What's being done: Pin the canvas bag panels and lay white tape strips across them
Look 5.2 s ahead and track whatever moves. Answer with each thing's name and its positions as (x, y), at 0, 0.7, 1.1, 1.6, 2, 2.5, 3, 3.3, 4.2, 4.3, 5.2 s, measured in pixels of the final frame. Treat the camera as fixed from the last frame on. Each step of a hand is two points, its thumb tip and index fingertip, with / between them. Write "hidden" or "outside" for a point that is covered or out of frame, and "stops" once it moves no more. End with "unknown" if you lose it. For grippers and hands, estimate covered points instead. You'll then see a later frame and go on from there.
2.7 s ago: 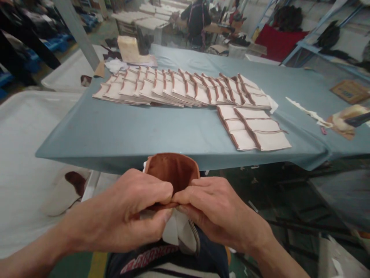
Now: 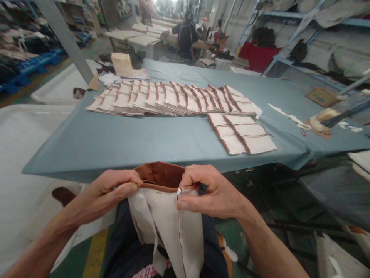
cream canvas bag with brown lining: (171, 216) (183, 223) (180, 226) (179, 228) (179, 227) (183, 227) (178, 228) (178, 226) (182, 224) (179, 225) (196, 211)
white tape strip: (145, 220) (159, 241) (162, 238) (159, 241) (157, 238) (157, 235) (154, 233) (153, 231) (159, 227) (154, 231) (180, 188)
left hand: (137, 182)/(136, 196) (174, 202)/(170, 209) (168, 196)/(166, 207) (163, 195)/(161, 207) (163, 189)/(164, 203) (174, 196)/(165, 208) (167, 195)/(169, 205) (167, 191)/(166, 202) (176, 190)/(165, 199) (182, 192)/(167, 196) (185, 192)/(175, 203)
right hand: (168, 212)/(188, 201) (171, 212)/(185, 203) (179, 199)/(180, 202) (175, 195)/(179, 201) (172, 194)/(181, 199) (170, 203)/(187, 200) (177, 197)/(183, 201) (176, 196)/(185, 196) (181, 191)/(188, 192) (185, 189)/(191, 191) (213, 195)/(214, 200)

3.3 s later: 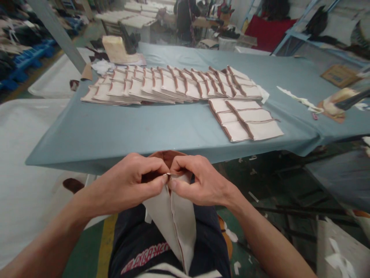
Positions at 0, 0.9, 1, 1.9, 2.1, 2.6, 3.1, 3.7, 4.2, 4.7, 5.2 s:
cream canvas bag with brown lining: (173, 210) (177, 209) (174, 209) (193, 197) (194, 199) (180, 189) (182, 192) (185, 200) (182, 202) (180, 199) (177, 195)
white tape strip: (148, 215) (154, 212) (149, 215) (177, 175) (173, 189) (144, 184) (118, 179) (181, 170) (177, 190) (180, 178) (184, 210)
left hand: (162, 177)/(162, 188) (171, 176)/(160, 186) (177, 177)/(161, 182) (183, 178)/(173, 189) (180, 181)/(173, 198) unknown
right hand: (171, 182)/(180, 182) (178, 177)/(184, 178) (181, 175)/(188, 177) (209, 180)/(212, 186) (211, 177)/(212, 183) (182, 225)/(190, 226) (182, 181)/(189, 187) (178, 175)/(178, 171) (184, 177)/(184, 174) (178, 175)/(178, 181) (181, 188)/(188, 197)

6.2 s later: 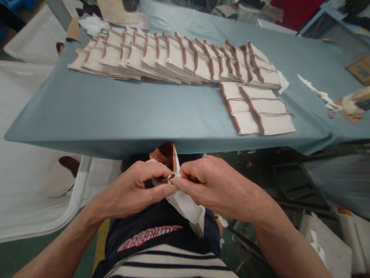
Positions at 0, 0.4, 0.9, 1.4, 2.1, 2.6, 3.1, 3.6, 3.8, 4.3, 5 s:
cream canvas bag with brown lining: (180, 197) (180, 199) (178, 196) (173, 188) (178, 200) (181, 207) (184, 218) (177, 229) (181, 227) (180, 225) (176, 214)
white tape strip: (182, 201) (182, 203) (179, 199) (178, 196) (177, 206) (181, 214) (174, 210) (171, 227) (170, 225) (168, 218) (171, 227)
left hand: (173, 184)/(170, 193) (170, 192)/(167, 196) (169, 184)/(167, 196) (163, 179)/(165, 189) (162, 189)/(169, 201) (171, 197)/(172, 212) (168, 185)/(166, 202) (153, 190)/(166, 199) (153, 189)/(171, 194) (158, 189)/(175, 196) (164, 202)/(142, 220)
right hand: (175, 181)/(200, 192) (172, 187)/(196, 195) (175, 182)/(196, 191) (173, 175)/(187, 192) (161, 201)/(188, 198) (172, 211)/(186, 206) (186, 167)/(188, 183) (167, 196)/(190, 194) (166, 202)/(187, 199) (169, 200)/(185, 205) (185, 202)/(182, 212)

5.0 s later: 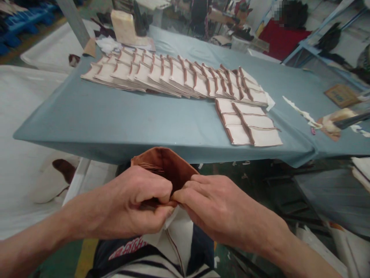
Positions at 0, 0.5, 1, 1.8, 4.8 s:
white tape strip: (169, 219) (168, 229) (174, 231) (172, 212) hidden
left hand: (163, 198)/(145, 209) (165, 209)/(157, 226) (182, 214)/(166, 221) (170, 189)/(154, 195) unknown
right hand: (182, 198)/(179, 209) (184, 215)/(176, 222) (172, 217)/(204, 216) (187, 187)/(191, 203) (236, 150)/(233, 153)

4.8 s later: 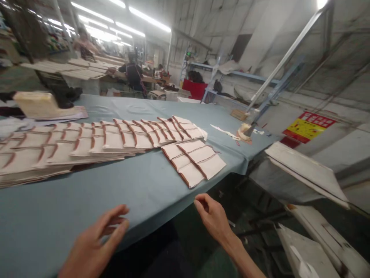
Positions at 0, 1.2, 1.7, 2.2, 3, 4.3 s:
cream canvas bag with brown lining: (201, 158) (174, 192) (143, 211) (123, 243) outside outside
right hand: (196, 202)/(196, 205) (204, 168)/(204, 166) (157, 234)/(156, 226) (134, 266)/(129, 261) outside outside

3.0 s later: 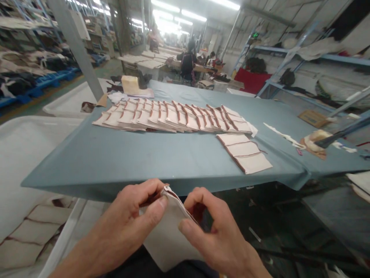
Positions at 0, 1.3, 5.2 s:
left hand: (165, 197)/(164, 214) (160, 192)/(158, 205) unknown
right hand: (181, 213)/(188, 218) (162, 192)/(171, 201) (256, 129)/(260, 128)

